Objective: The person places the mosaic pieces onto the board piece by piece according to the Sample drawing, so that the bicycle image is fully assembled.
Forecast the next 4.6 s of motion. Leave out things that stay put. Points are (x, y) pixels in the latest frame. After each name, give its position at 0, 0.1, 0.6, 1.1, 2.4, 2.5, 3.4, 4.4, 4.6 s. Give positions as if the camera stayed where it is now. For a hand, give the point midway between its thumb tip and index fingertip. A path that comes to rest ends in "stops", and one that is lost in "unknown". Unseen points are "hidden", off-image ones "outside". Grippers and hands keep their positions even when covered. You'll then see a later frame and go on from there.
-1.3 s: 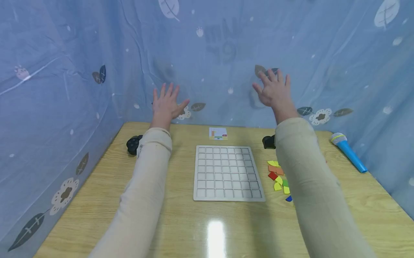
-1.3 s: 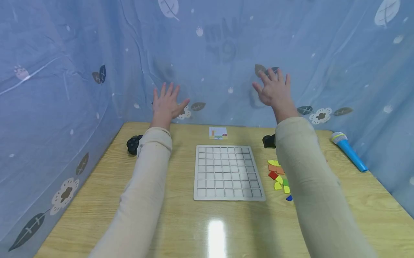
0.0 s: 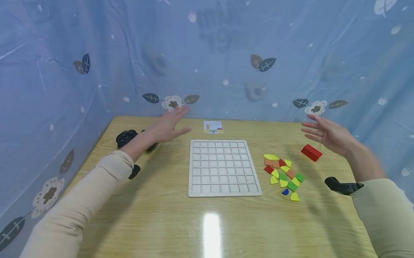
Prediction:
yellow quarter-circle mosaic piece: (288, 163) (288, 163) (288, 163) (288, 163) (284, 150) (282, 149) (246, 143) (214, 154) (214, 155)

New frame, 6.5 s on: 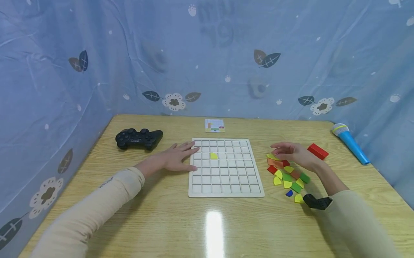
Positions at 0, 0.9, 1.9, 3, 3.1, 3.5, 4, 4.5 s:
orange square mosaic piece: (279, 163) (279, 162) (255, 151) (210, 155) (209, 155) (207, 156) stops
right hand: (275, 152) (278, 162) (256, 150) (210, 153) (210, 153) (208, 152) (210, 149) (232, 148)

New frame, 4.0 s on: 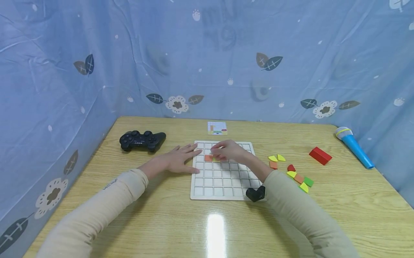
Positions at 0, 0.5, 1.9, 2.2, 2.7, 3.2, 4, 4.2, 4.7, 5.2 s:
orange square mosaic piece: (273, 166) (273, 166) (273, 166) (274, 164) (276, 160) (267, 156) (231, 160) (224, 161) (214, 163) (209, 164)
right hand: (212, 151) (235, 150) (274, 163) (273, 162) (273, 160) (268, 155) (234, 160) (226, 161) (216, 162) (211, 163)

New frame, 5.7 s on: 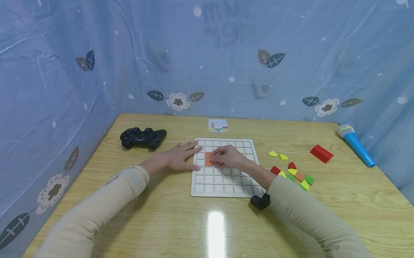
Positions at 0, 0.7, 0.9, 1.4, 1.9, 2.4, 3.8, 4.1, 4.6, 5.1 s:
orange square mosaic piece: (299, 176) (299, 176) (299, 176) (299, 176) (299, 176) (300, 175) (263, 156) (241, 159) (216, 168) (210, 169)
right hand: (211, 158) (240, 157) (253, 156) (281, 156) (297, 166) (299, 171) (266, 155) (244, 158) (218, 167) (212, 167)

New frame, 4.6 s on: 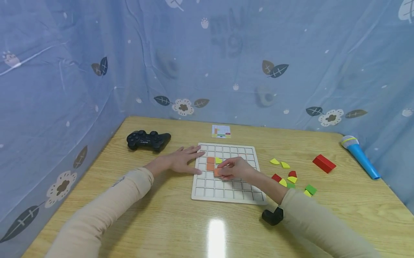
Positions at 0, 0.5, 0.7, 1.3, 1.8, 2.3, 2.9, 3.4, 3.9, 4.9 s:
yellow quarter-circle mosaic piece: (285, 165) (285, 165) (285, 165) (285, 165) (285, 165) (285, 165) (285, 165) (284, 163) (283, 164) (271, 160)
right hand: (220, 171) (214, 172) (213, 173) (211, 173) (227, 170) (273, 154) (287, 158) (285, 161) (284, 162) (273, 159)

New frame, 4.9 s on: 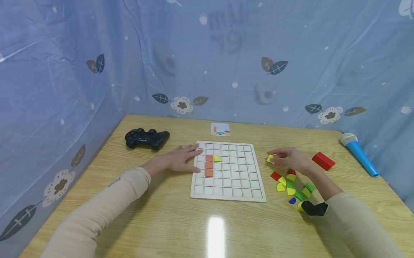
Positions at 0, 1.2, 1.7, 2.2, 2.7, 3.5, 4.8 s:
yellow quarter-circle mosaic piece: (270, 158) (216, 177) (209, 181) stops
yellow quarter-circle mosaic piece: (274, 159) (274, 159) (274, 159) (274, 159) (273, 158) (273, 158) (261, 158)
right hand: (272, 157) (217, 177) (209, 181) (214, 176) (255, 156) (274, 157) (263, 160)

